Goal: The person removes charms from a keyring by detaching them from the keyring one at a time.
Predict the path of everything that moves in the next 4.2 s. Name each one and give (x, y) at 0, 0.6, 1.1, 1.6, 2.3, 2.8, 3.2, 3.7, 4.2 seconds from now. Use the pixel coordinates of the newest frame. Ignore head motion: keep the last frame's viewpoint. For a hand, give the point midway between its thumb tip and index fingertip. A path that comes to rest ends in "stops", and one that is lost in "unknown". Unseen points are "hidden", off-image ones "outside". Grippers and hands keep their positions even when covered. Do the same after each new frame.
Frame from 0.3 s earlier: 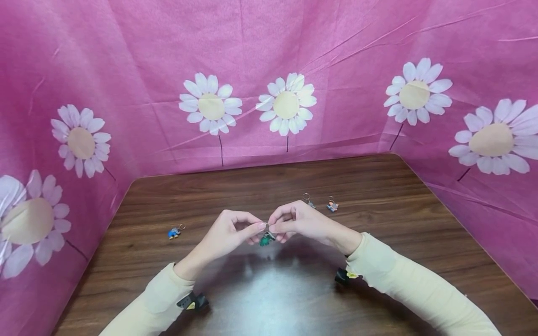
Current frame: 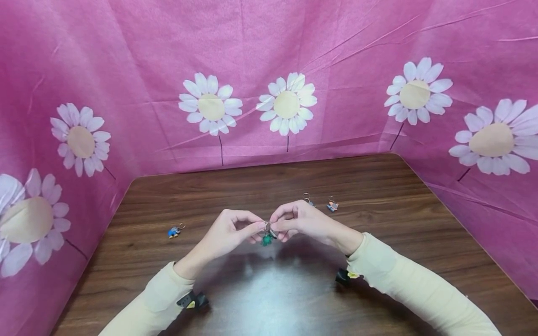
right hand: (276, 228) (276, 222) (275, 229) (275, 232) (278, 228) (277, 230) (278, 226) (277, 237) (280, 244)

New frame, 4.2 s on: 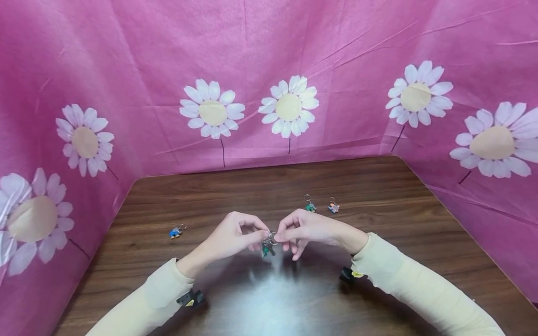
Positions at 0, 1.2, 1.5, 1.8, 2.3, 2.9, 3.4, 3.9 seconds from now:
green figure charm: (267, 248) (269, 251) (266, 250) (263, 252) (225, 242) (216, 229) stops
metal keyring with keys: (272, 239) (274, 231) (275, 228) (277, 221) (308, 212) (323, 226) stops
left hand: (274, 238) (274, 241) (274, 240) (266, 238) (227, 229) (211, 219) stops
right hand: (282, 245) (280, 230) (279, 226) (287, 221) (317, 212) (329, 220) (328, 217) (327, 214)

